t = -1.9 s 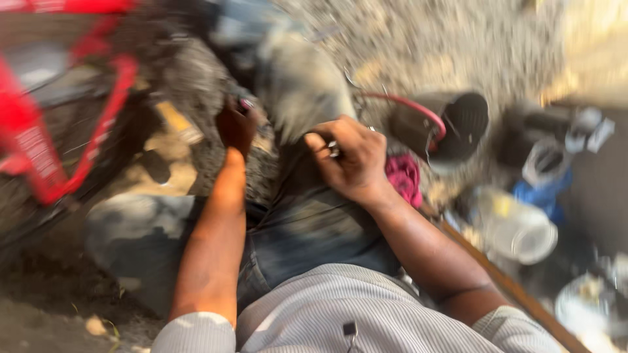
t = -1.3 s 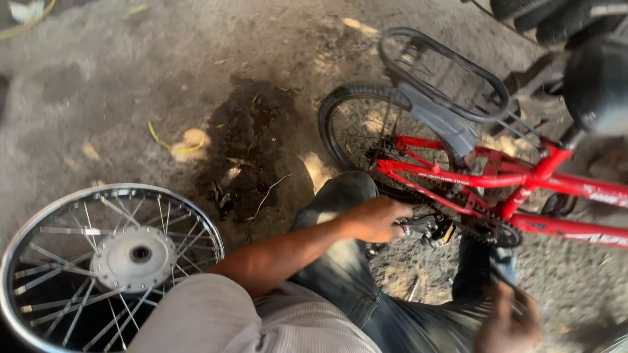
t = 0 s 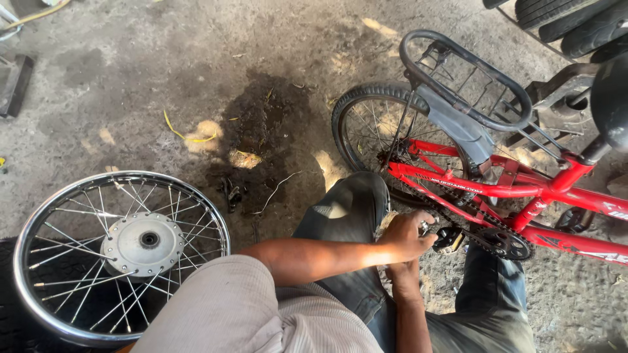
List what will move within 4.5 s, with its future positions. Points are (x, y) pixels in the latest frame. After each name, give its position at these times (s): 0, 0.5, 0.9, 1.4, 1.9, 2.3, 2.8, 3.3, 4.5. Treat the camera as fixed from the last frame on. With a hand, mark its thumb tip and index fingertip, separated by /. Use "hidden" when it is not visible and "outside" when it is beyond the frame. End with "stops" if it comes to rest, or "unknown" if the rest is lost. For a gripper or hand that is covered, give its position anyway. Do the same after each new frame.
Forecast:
black bicycle brake caliper: (426, 229) (417, 239) (414, 246) (412, 252) (411, 247) (414, 223) (423, 218) (426, 218) (429, 216)
left hand: (433, 236)/(429, 218) (418, 216)/(410, 215) (424, 223)/(416, 218) (429, 221)/(420, 222) (413, 217)/(418, 210) (417, 202)/(425, 191) (430, 196)/(433, 196) (431, 197)/(434, 199) (428, 204)/(428, 202)
right hand: (389, 253)/(401, 238) (399, 253)/(407, 243) (394, 258)/(405, 243) (392, 257)/(402, 242) (387, 260)/(401, 246) (390, 246)/(417, 222) (398, 239)/(423, 217) (400, 239)/(425, 217) (404, 239)/(433, 216)

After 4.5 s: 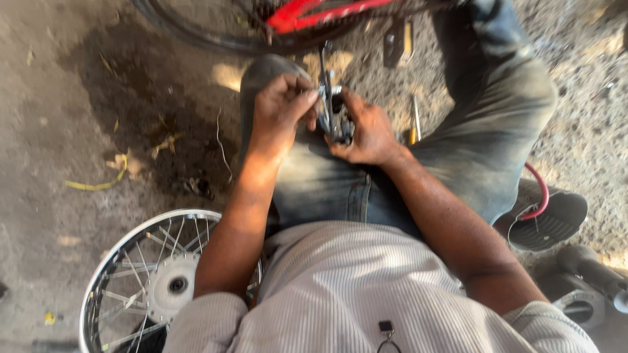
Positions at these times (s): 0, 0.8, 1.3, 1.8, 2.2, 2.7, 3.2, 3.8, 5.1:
black bicycle brake caliper: (329, 100) (328, 83) (322, 73) (327, 91) (331, 90) (330, 93) (328, 89) (305, 70) (331, 87)
left hand: (311, 95)/(311, 91) (338, 90)/(316, 96) (323, 87)/(322, 86) (321, 101)/(321, 97) (327, 97)/(326, 94) (331, 102)/(329, 94) (324, 96)/(326, 91) (289, 83)/(299, 69) (335, 107)/(325, 82)
right hand: (331, 141)/(336, 92) (323, 135)/(354, 75) (313, 140)/(353, 68) (365, 92)/(372, 80) (366, 98)/(367, 93) (368, 90)/(367, 94) (365, 88)/(363, 93) (366, 83)/(360, 88) (355, 105)/(354, 79)

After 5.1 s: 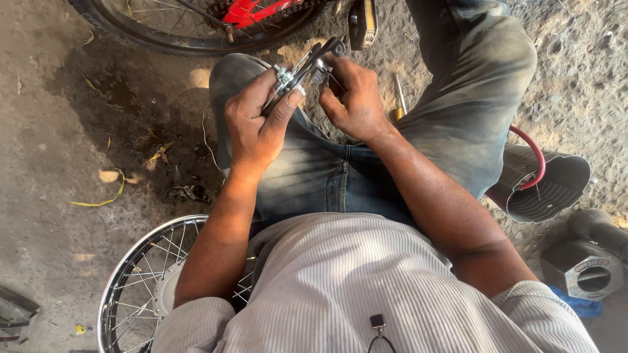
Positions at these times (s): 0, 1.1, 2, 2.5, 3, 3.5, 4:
black bicycle brake caliper: (299, 73) (304, 89) (353, 132) (334, 115) (333, 106) (278, 66) (264, 77)
left hand: (302, 93)/(290, 68) (298, 103)/(293, 84) (335, 131)/(351, 118) (319, 113)/(323, 121) (301, 81)/(312, 99) (248, 71)/(255, 88) (235, 72)/(247, 72)
right hand: (331, 86)/(326, 59) (338, 86)/(335, 63) (319, 110)/(316, 112) (344, 74)/(331, 97) (334, 67)/(337, 81) (346, 88)/(348, 89) (329, 53)/(324, 67)

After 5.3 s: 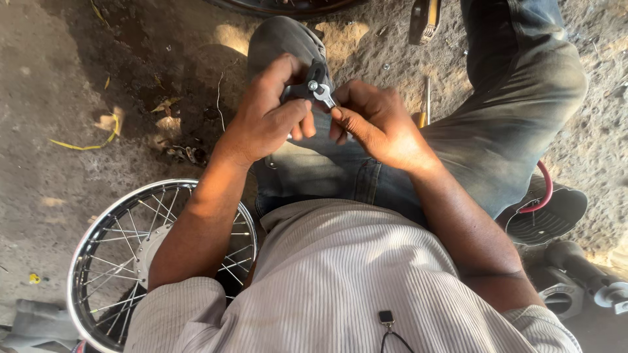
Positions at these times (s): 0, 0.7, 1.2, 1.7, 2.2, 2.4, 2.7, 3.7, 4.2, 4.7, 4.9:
black bicycle brake caliper: (302, 93) (340, 93) (332, 97) (350, 109) (326, 98) (328, 107) (329, 95) (329, 92) (332, 80) (338, 86) (342, 88)
small silver open-end wrench: (334, 109) (349, 125) (354, 131) (430, 88) (362, 114) (348, 119) (344, 124) (338, 118) (373, 92) (383, 83) (388, 81)
left hand: (307, 101)/(316, 78) (348, 97)/(339, 89) (364, 113)/(352, 103) (356, 126)/(347, 113) (338, 111)/(339, 78) (332, 116)/(346, 64) (325, 114)/(343, 62) (356, 123)/(349, 79) (338, 94)/(335, 91) (346, 98)/(348, 75) (347, 104)/(350, 47)
right hand: (336, 108)/(336, 111) (346, 132)/(337, 142) (332, 154)/(343, 154) (416, 104)/(421, 107) (366, 120)/(355, 130) (353, 121)/(341, 132) (349, 127)/(334, 134) (325, 120)/(334, 103) (380, 110)/(378, 104) (386, 89)/(396, 85) (391, 87)/(399, 86)

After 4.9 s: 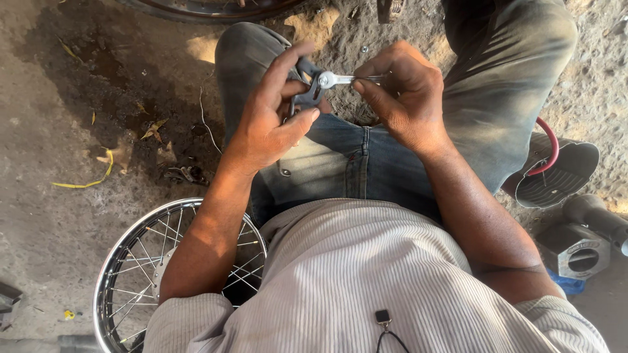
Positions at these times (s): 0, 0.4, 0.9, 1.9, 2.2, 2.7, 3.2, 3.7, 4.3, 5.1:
black bicycle brake caliper: (306, 96) (308, 97) (306, 100) (280, 84) (261, 125) (306, 101) (313, 101) (308, 83) (284, 81) (299, 90)
small silver open-end wrench: (353, 79) (322, 111) (351, 88) (310, 89) (379, 54) (384, 48) (366, 86) (340, 95) (350, 106) (365, 109)
left hand: (315, 111)/(305, 54) (317, 108)/(311, 63) (318, 110)/(315, 56) (288, 90)/(278, 46) (221, 80)/(232, 26) (277, 81)/(269, 50) (304, 107)/(315, 75) (319, 91)/(325, 57) (327, 89)/(331, 55) (353, 104)/(348, 74)
right hand: (357, 85)/(365, 82) (325, 115)/(328, 118) (354, 90)/(357, 88) (321, 90)/(331, 122) (367, 61)/(362, 83) (353, 61)/(350, 71) (366, 96)/(368, 102) (347, 100)/(350, 99) (336, 106)/(347, 96) (370, 115)/(364, 65)

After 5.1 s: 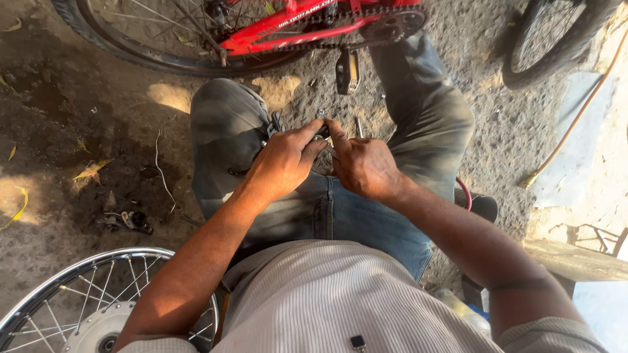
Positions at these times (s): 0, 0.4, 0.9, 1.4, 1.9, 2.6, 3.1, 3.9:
black bicycle brake caliper: (278, 132) (279, 152) (295, 139) (295, 126) (281, 135) (302, 135) (289, 120) (300, 135)
small silver open-end wrench: (332, 151) (335, 181) (347, 135) (320, 155) (336, 156) (374, 148) (331, 141) (326, 139)
left hand: (325, 145)/(319, 122) (333, 182)/(324, 173) (322, 152)/(321, 124) (311, 139)/(317, 109) (324, 153)/(332, 136) (321, 150)/(322, 125) (310, 133)/(291, 97) (316, 150)/(301, 103)
right hand: (336, 156)/(332, 116) (345, 176)/(333, 152) (343, 146)/(345, 148) (323, 155)/(315, 170) (334, 159)/(332, 162) (355, 148)/(360, 145) (335, 125)/(335, 125) (335, 147)/(342, 146)

